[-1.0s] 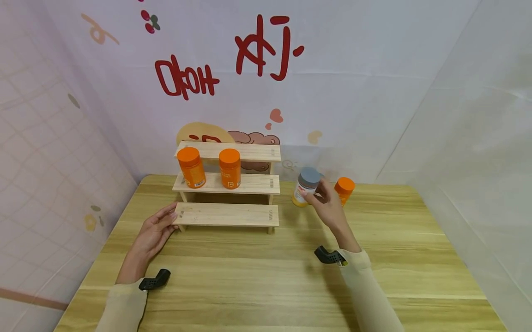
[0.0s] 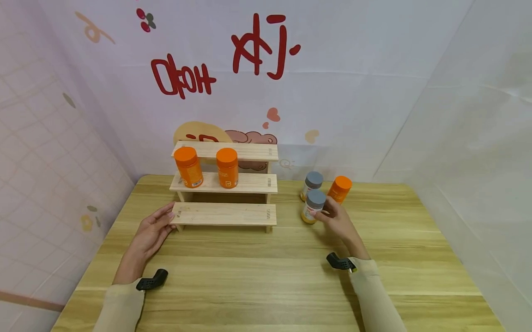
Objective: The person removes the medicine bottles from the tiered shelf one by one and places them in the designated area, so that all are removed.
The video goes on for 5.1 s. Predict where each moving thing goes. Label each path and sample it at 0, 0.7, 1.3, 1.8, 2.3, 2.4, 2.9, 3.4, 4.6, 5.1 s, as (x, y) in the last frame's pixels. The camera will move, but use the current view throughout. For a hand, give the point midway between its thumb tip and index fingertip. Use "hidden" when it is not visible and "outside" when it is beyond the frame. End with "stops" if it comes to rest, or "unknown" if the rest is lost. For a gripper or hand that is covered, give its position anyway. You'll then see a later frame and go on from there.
right hand: (313, 205) (317, 208) (324, 197) (322, 189) (303, 188) (298, 187) (270, 182) (253, 176) (225, 168) (223, 167)

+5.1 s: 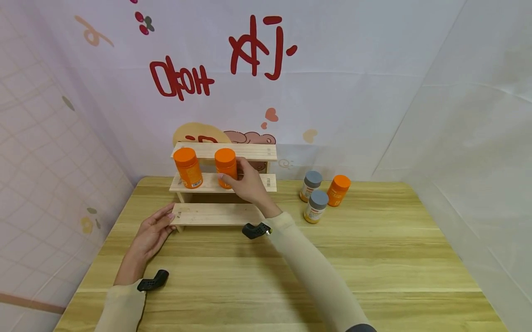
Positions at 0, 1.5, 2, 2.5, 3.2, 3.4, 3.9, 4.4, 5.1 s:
orange medicine bottle: (226, 168) (248, 178) (255, 181) (266, 178) (290, 175) (295, 175) (313, 175) (330, 178) (347, 185)
right hand: (223, 168) (243, 178) (251, 179) (263, 178) (286, 175) (293, 174) (311, 174) (329, 176) (345, 183)

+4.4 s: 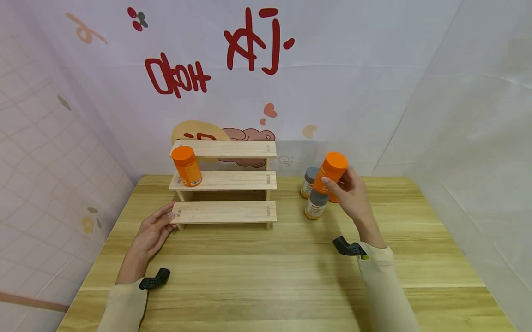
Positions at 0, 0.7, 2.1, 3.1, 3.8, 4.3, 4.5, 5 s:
orange medicine bottle: (330, 173) (347, 181) (347, 205) stops
right hand: (329, 172) (346, 179) (345, 204) (353, 183) (328, 178) (303, 178) (294, 176) (275, 173)

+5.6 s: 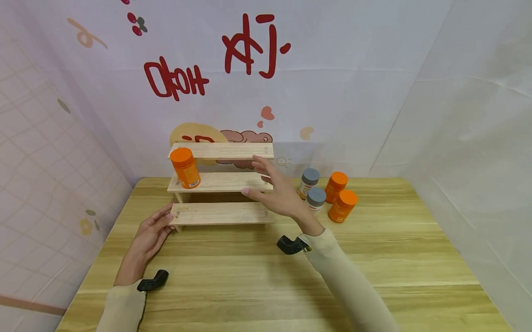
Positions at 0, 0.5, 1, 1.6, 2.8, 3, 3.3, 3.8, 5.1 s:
orange medicine bottle: (185, 168) (185, 168) (185, 168) (185, 168) (188, 169) (190, 170) (197, 171) (211, 175) (248, 186)
right hand: (247, 173) (228, 172) (212, 168) (195, 166) (183, 168) (186, 169) (193, 170) (206, 175) (244, 187)

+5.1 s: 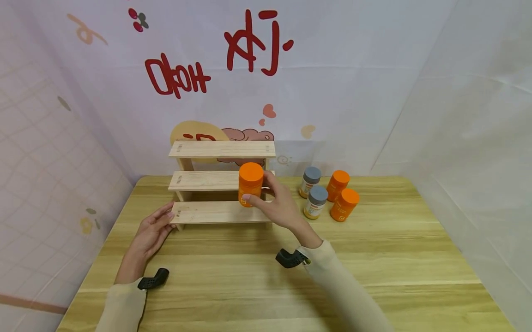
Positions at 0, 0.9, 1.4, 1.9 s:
orange medicine bottle: (250, 184) (296, 190) (310, 207) (318, 220)
right hand: (246, 185) (294, 193) (309, 208) (317, 220)

